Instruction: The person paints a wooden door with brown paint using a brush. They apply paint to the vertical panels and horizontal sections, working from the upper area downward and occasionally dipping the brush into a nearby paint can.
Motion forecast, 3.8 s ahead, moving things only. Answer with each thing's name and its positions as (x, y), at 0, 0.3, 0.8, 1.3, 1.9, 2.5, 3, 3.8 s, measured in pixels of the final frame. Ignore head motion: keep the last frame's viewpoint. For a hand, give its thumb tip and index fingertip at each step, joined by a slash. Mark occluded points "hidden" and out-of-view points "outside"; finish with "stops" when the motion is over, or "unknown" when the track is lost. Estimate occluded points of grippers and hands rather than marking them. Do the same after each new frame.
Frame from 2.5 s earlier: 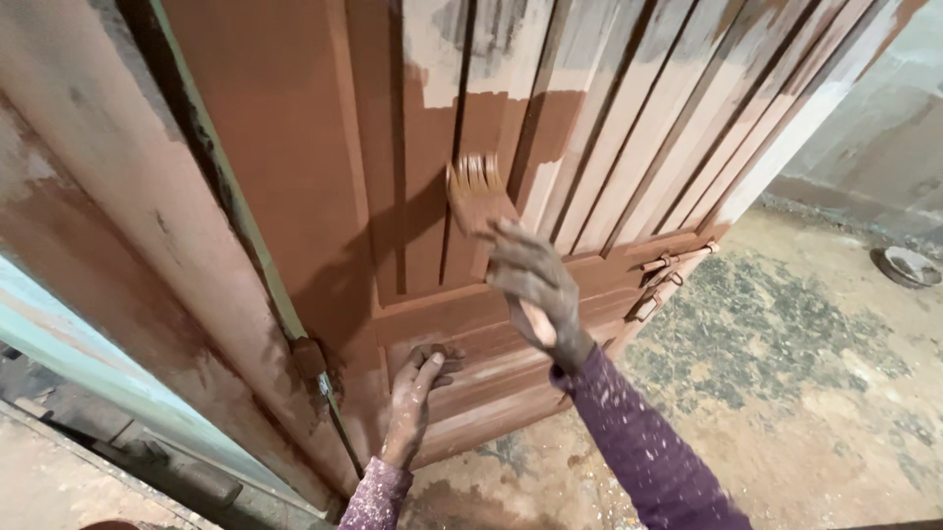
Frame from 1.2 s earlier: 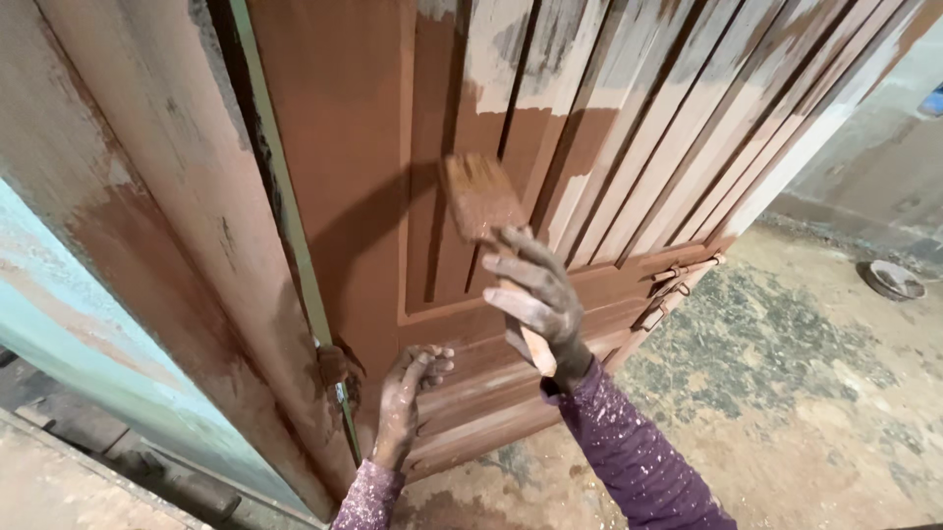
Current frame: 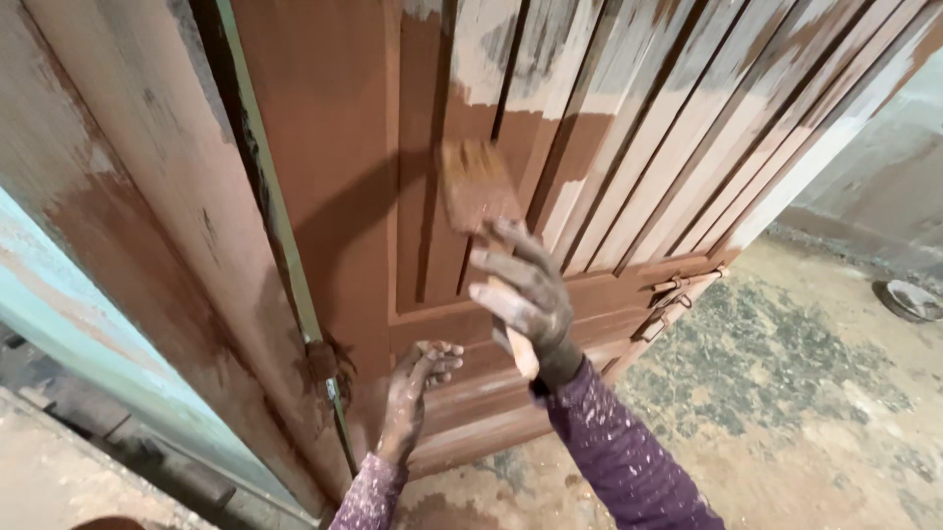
wide wooden paintbrush: (488, 225) (480, 226) (499, 241) (543, 191) (513, 226) (500, 220) (455, 361) (445, 380)
left hand: (430, 350)/(446, 348) (434, 353)/(451, 349) (435, 351)/(451, 349) (455, 354)/(466, 351) (457, 363)/(468, 357) (430, 370)/(446, 366) (405, 376)/(423, 376) (419, 401)/(439, 400)
right hand: (492, 316)/(478, 288) (469, 297)/(466, 276) (496, 319)/(484, 294) (521, 271)/(525, 259) (508, 296)/(507, 285) (498, 303)/(499, 296) (444, 400)/(434, 389) (438, 422)/(433, 415)

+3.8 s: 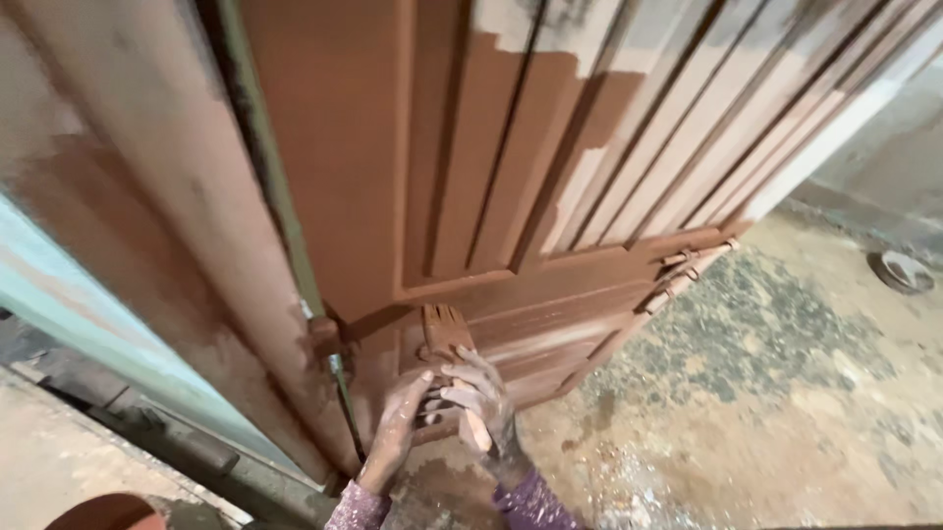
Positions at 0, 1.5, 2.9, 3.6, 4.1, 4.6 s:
wide wooden paintbrush: (454, 358) (595, 217) (603, 249) (564, 298) (567, 298) (578, 263)
left hand: (425, 378)/(445, 376) (542, 314)/(551, 305) (579, 351)/(538, 254) (574, 333)/(532, 272) (558, 335)/(520, 282) (559, 345)/(526, 297)
right hand: (447, 400)/(442, 393) (605, 273)/(608, 232) (625, 287)/(613, 252) (586, 310)/(577, 280) (589, 325)/(580, 286) (597, 310)/(590, 269)

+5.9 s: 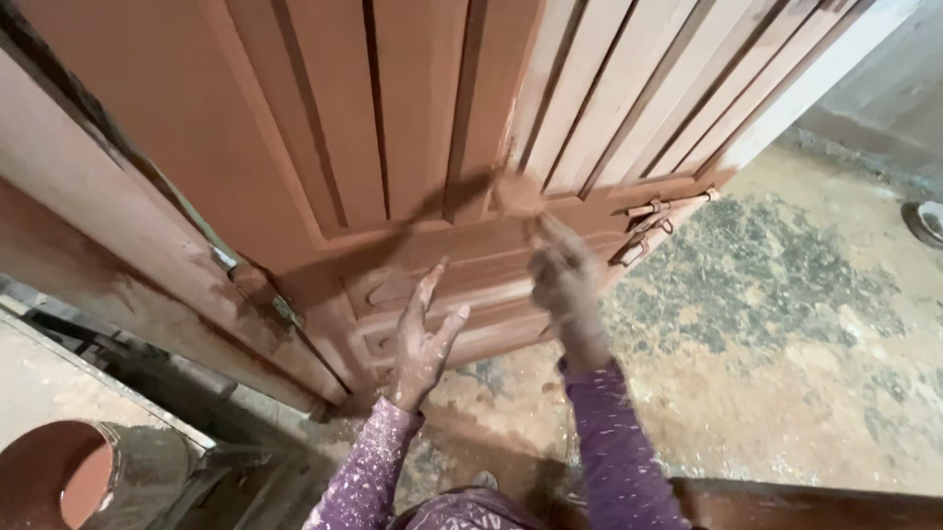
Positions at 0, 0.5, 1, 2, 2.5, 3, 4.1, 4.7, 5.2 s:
wide wooden paintbrush: (526, 211) (504, 260) (504, 269) (512, 248) (508, 269) (496, 270) (554, 106) (551, 149) (479, 282)
left hand: (465, 310)/(441, 263) (481, 320)/(460, 271) (467, 323)/(448, 279) (467, 322)/(447, 281) (466, 320)/(449, 280) (463, 323)/(445, 283) (457, 318)/(441, 284) (452, 318)/(439, 286) (441, 319)/(427, 288)
right hand: (542, 255)/(536, 224) (522, 272)/(518, 235) (528, 271)/(521, 245) (544, 249)/(533, 231) (536, 266)/(528, 257) (519, 290)/(531, 270) (571, 207)/(575, 170) (546, 243)/(562, 197) (502, 311)/(498, 287)

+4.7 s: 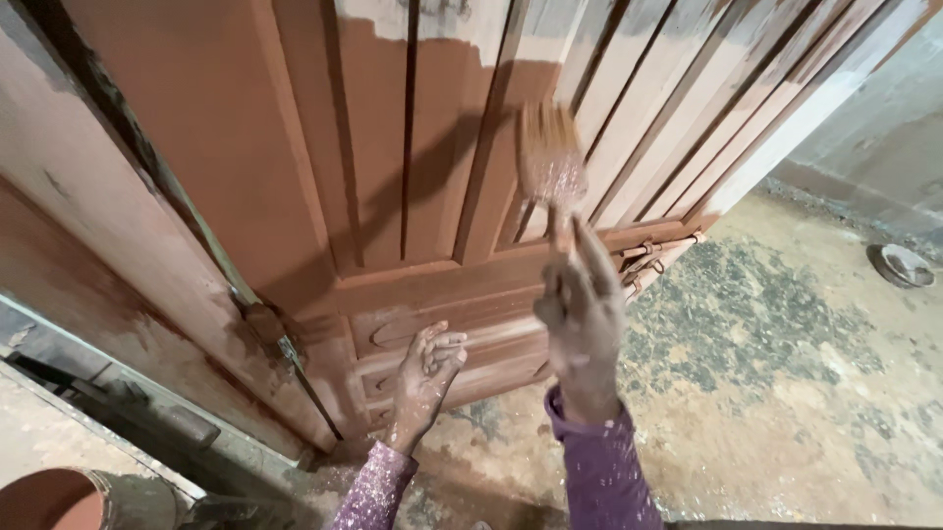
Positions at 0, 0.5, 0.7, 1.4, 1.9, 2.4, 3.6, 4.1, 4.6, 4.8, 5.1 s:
wide wooden paintbrush: (557, 194) (486, 319) (524, 228) (541, 203) (494, 294) (507, 285) (516, 219) (533, 176) (495, 297) (493, 270) (504, 174)
right hand: (554, 281)/(568, 238) (509, 347)/(503, 324) (534, 293)/(545, 257) (555, 273)/(563, 233) (507, 332)/(510, 303) (529, 323)/(533, 278) (526, 291)/(534, 252) (558, 253)/(557, 215) (513, 333)/(515, 305) (508, 330)/(511, 291) (525, 254)/(525, 208)

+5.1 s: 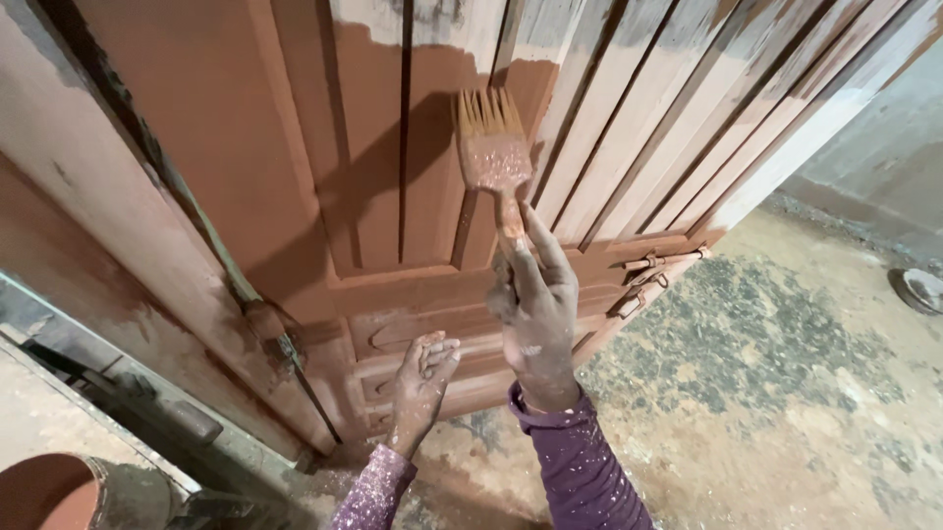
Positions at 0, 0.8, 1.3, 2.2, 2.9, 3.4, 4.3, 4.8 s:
wide wooden paintbrush: (500, 180) (482, 179) (466, 246) (435, 288) (460, 190) (442, 240) (404, 138) (365, 292)
left hand: (453, 358)/(442, 335) (446, 362)/(434, 341) (444, 361)/(427, 341) (410, 354)/(397, 338) (393, 342)/(380, 330) (373, 326)/(364, 318) (350, 331)/(345, 320) (317, 322)/(310, 316)
right hand: (517, 259)/(520, 214) (505, 241)/(511, 204) (482, 302)/(487, 268) (447, 335)/(459, 308) (472, 297)/(490, 231) (455, 340)/(459, 276) (411, 252)/(444, 204) (367, 363)/(396, 312)

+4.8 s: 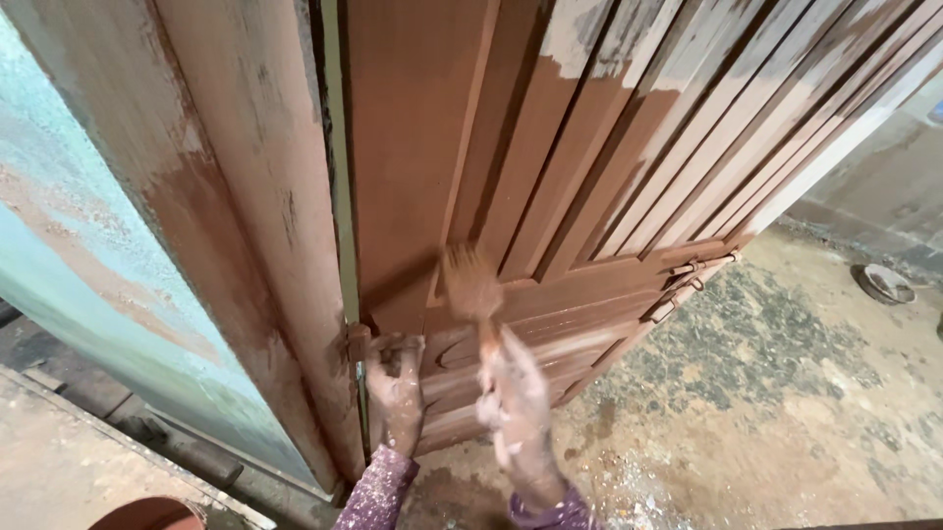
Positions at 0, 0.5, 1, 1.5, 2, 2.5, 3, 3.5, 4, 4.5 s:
wide wooden paintbrush: (479, 306) (451, 232) (438, 223) (407, 406) (456, 356) (505, 379) (559, 381) (602, 343) (700, 201) (690, 154)
left hand: (412, 340)/(402, 335) (376, 353)/(371, 351) (327, 357)/(326, 357) (310, 363)/(308, 363) (457, 381)/(463, 383) (502, 395)/(515, 405) (558, 396)/(570, 403) (607, 364)/(604, 364) (632, 290)/(644, 303) (594, 309)/(604, 321)
right hand: (498, 373)/(503, 325) (469, 313)/(470, 262) (457, 316)/(469, 259) (418, 430)/(409, 406) (460, 414)/(456, 395) (472, 492)/(496, 419) (568, 461)/(588, 425) (618, 380)/(625, 373) (691, 233)/(712, 229) (675, 191)/(695, 178)

